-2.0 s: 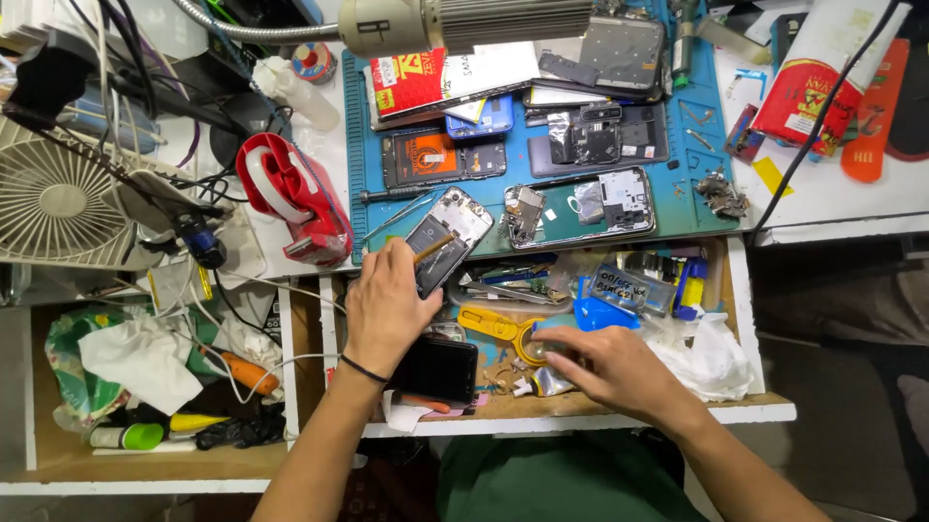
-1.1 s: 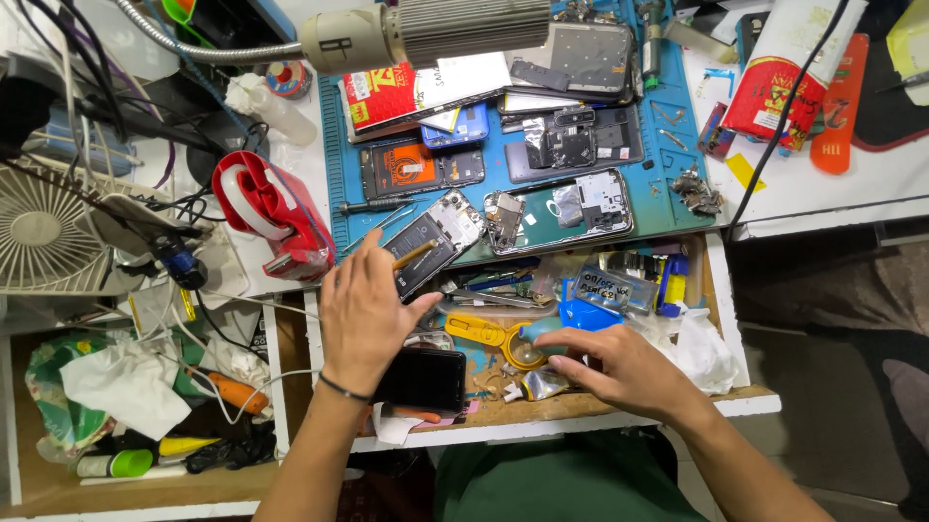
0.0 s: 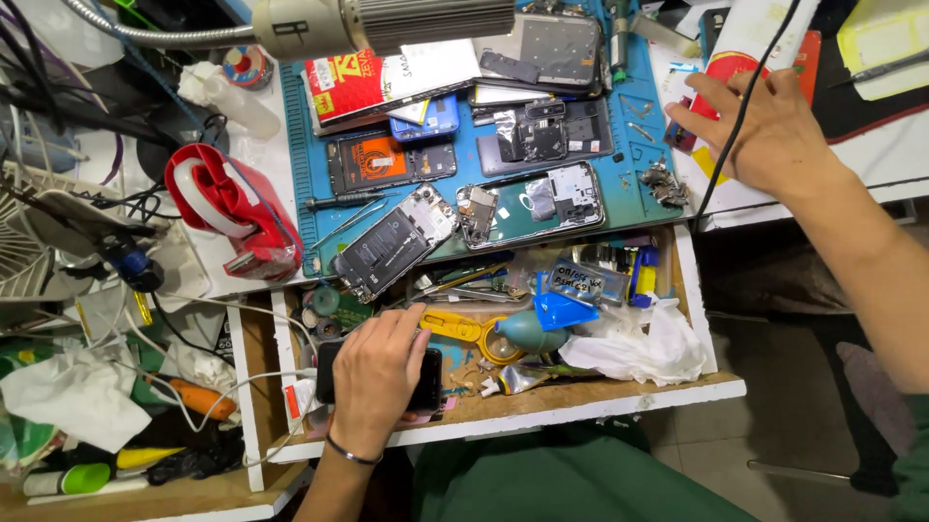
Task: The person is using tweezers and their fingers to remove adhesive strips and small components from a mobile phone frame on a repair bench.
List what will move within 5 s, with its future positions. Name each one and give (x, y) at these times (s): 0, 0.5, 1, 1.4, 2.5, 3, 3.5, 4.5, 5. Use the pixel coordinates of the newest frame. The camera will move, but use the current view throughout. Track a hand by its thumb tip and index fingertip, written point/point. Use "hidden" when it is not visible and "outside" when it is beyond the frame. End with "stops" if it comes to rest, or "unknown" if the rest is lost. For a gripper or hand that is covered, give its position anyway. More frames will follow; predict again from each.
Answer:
small clear plastic parts packet: (681, 130) (677, 130) (820, 121) (503, 269) (443, 341) (442, 342) (447, 325) (472, 310) (577, 262)
left hand: (426, 335)/(422, 306) (413, 355)/(406, 326) (417, 343)/(437, 298) (512, 282)/(508, 275) (452, 351)/(452, 360) (449, 353)/(449, 362) (456, 338)/(459, 349) (482, 313)/(483, 320) (381, 325)/(395, 341)
right hand: (729, 134)/(683, 109) (691, 113)/(689, 108) (831, 127)/(845, 136) (517, 274)/(528, 279) unknown

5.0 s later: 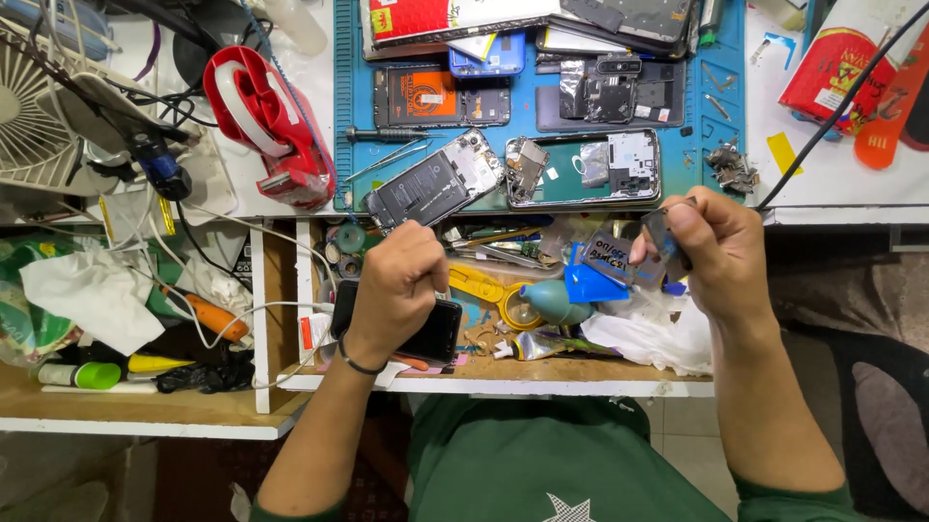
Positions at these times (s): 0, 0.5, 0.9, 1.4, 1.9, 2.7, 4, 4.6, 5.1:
small clear plastic parts packet: (660, 235) (616, 247) (625, 251) (547, 341) (526, 315) (606, 307) (588, 302) (571, 306) (572, 298)
teal rubber air blower bulb: (557, 300) (557, 300) (557, 300) (557, 300) (549, 302) (652, 311) (668, 288) stops
left hand: (416, 274)/(430, 292) (476, 259)/(488, 256) (483, 260)/(491, 250) (490, 256)/(490, 258) (463, 277)/(471, 278) (533, 344)/(535, 347) (581, 310)/(587, 299) (564, 314)/(567, 316) (539, 301)/(560, 301)
right hand: (670, 209)/(668, 244) (625, 236)/(657, 242) (619, 254)/(604, 258) (544, 338)/(533, 338) (533, 329)/(532, 322) (632, 326)/(647, 293) (587, 312)/(574, 251) (586, 296)/(565, 297) (588, 292)/(578, 302)

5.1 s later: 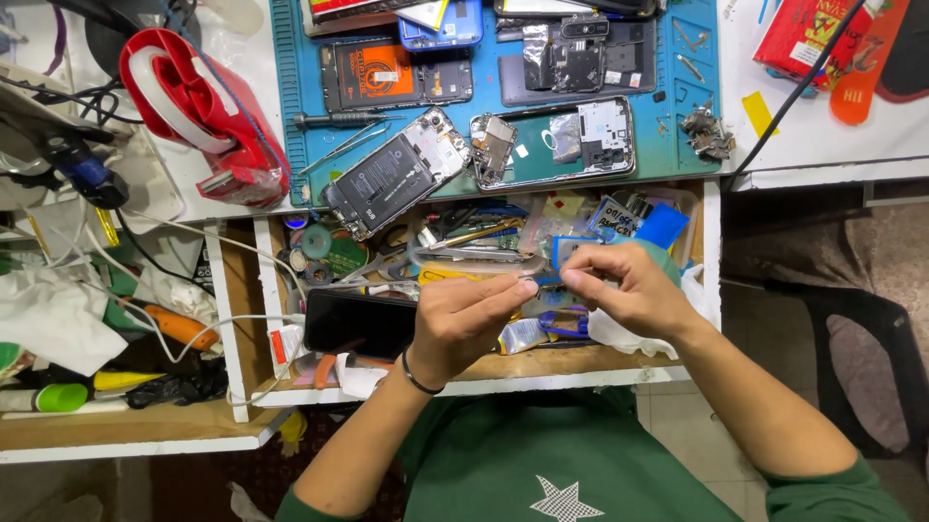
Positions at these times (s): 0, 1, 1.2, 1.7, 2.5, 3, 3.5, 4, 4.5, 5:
small clear plastic parts packet: (549, 286) (534, 308) (536, 311) (535, 351) (528, 346) (528, 280) (531, 277) (547, 272) (598, 287) (606, 256)
black-handled scissors: (372, 270) (372, 270) (372, 270) (372, 270) (372, 270) hidden hidden hidden (526, 297) (583, 271)
left hand: (514, 292)/(535, 291) (530, 318)/(519, 322) (527, 321)/(520, 324) (520, 345)/(514, 353) (519, 335)/(503, 354) (404, 258)/(389, 256) (387, 264)/(391, 248) (351, 284)/(360, 272) (489, 327)/(493, 318) (567, 331)/(570, 272)
right hand: (565, 277)/(556, 287) (545, 314)/(554, 325) (542, 317)/(553, 325) (540, 338)/(532, 345) (522, 327)/(525, 351) (539, 265)/(533, 294) (534, 273)/(529, 299) (553, 259)/(546, 282) (603, 290)/(595, 321) (625, 259)/(592, 283)

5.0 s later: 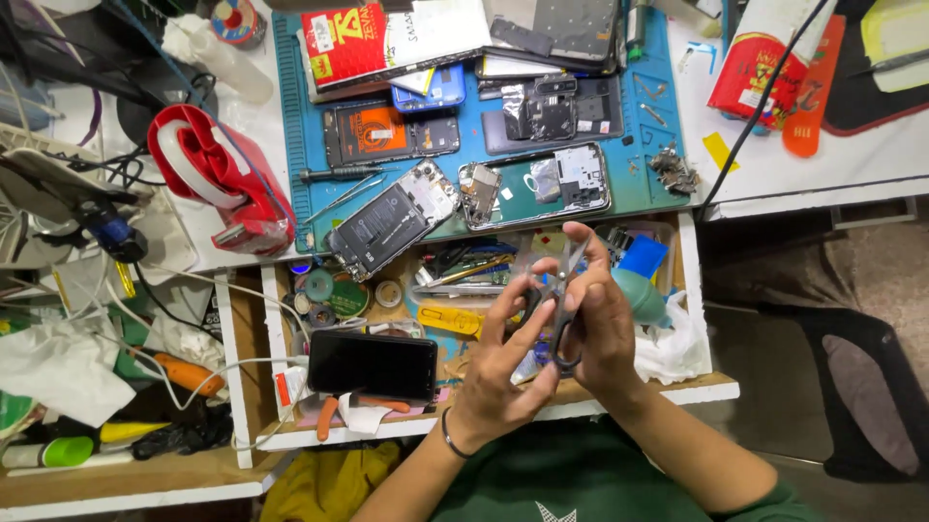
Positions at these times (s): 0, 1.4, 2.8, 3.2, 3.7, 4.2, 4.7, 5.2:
small clear plastic parts packet: (581, 287) (564, 254) (551, 270) (549, 274) (547, 278) (596, 244) (583, 265) (580, 270)
black-handled scissors: (560, 302) (482, 288) (517, 306) (516, 306) (515, 304) (520, 360) (503, 322) hidden
left hand: (553, 359)/(550, 303) (514, 292)/(492, 252) (534, 324)/(532, 276) (530, 323)/(528, 267) (530, 321)/(532, 276) (510, 386)/(505, 358) (488, 336)/(489, 335) (529, 335)/(536, 343)
right hand: (597, 289)/(570, 313) (558, 253)/(547, 269) (527, 269)/(523, 301) (527, 273)/(525, 305) (524, 280)/(525, 307) (605, 238)/(572, 243) (570, 268)/(569, 283) (566, 270)/(564, 294)

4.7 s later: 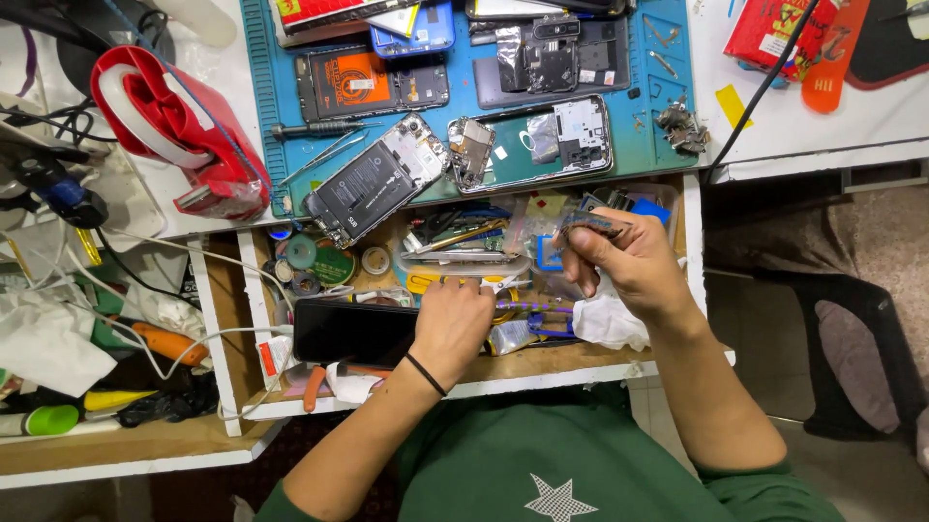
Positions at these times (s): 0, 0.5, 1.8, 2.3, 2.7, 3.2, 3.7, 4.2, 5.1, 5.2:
small clear plastic parts packet: (584, 229) (579, 234) (545, 244) (514, 241) (552, 268) (532, 266) (544, 259) (570, 250) (563, 238) (564, 239)
black-handled scissors: (496, 289) hidden (467, 317) stops
left hand: (480, 302)/(481, 301) (523, 303)/(531, 310) (340, 393)/(341, 394) (376, 403)/(371, 372) (537, 284)/(538, 258) (523, 266)/(514, 288) (528, 261)/(525, 281) (541, 266)/(548, 251) (543, 249)/(544, 260) (543, 249)/(545, 268)
right hand: (569, 233)/(567, 249) (564, 234)/(561, 260) (537, 242)/(544, 259) (516, 250)/(505, 279) (548, 275)/(548, 300) (541, 256)/(537, 293) (528, 290)/(515, 240) (568, 268)/(550, 226) (582, 236)/(557, 211) (574, 246)/(554, 214)

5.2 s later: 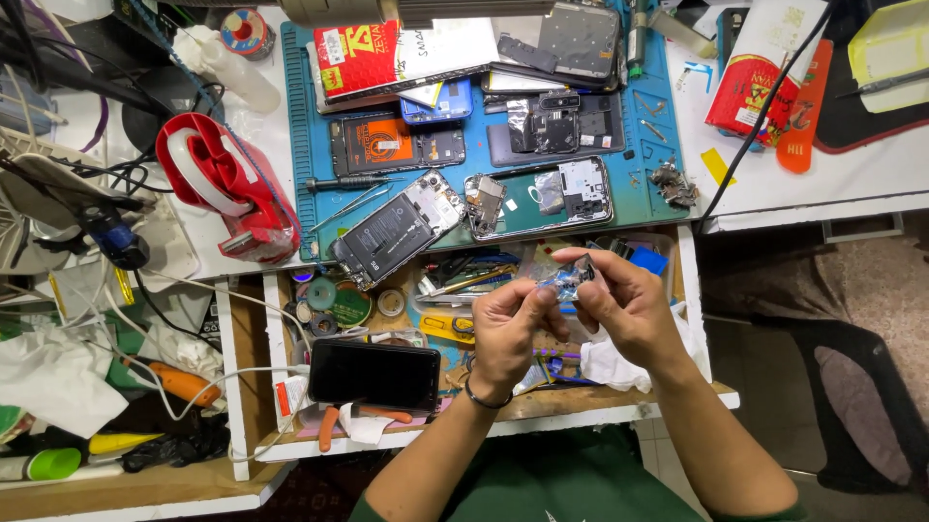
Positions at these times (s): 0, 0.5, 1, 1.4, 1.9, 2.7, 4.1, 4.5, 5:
small clear plastic parts packet: (570, 280) (587, 283) (594, 279) (558, 300) hidden hidden hidden hidden hidden
tiny flex cable strip: hidden hidden (549, 276) (496, 297) (537, 313) (519, 334) (492, 324) (479, 299) (495, 270)
left hand: (551, 288)/(554, 307) (555, 293)/(558, 301) (535, 279)/(539, 277) (471, 270)/(475, 273) (520, 314)/(539, 327) (516, 326)/(521, 321) (485, 311)/(500, 317) (494, 316)/(480, 282) (495, 277)/(489, 260)
right hand: (581, 286)/(562, 257) (578, 294)/(570, 255) (589, 283)/(584, 251) (567, 319)/(550, 293) (549, 318)/(521, 319) (518, 335)/(512, 351) (504, 319)/(496, 318) (511, 316)/(503, 308) (499, 264)/(495, 277)

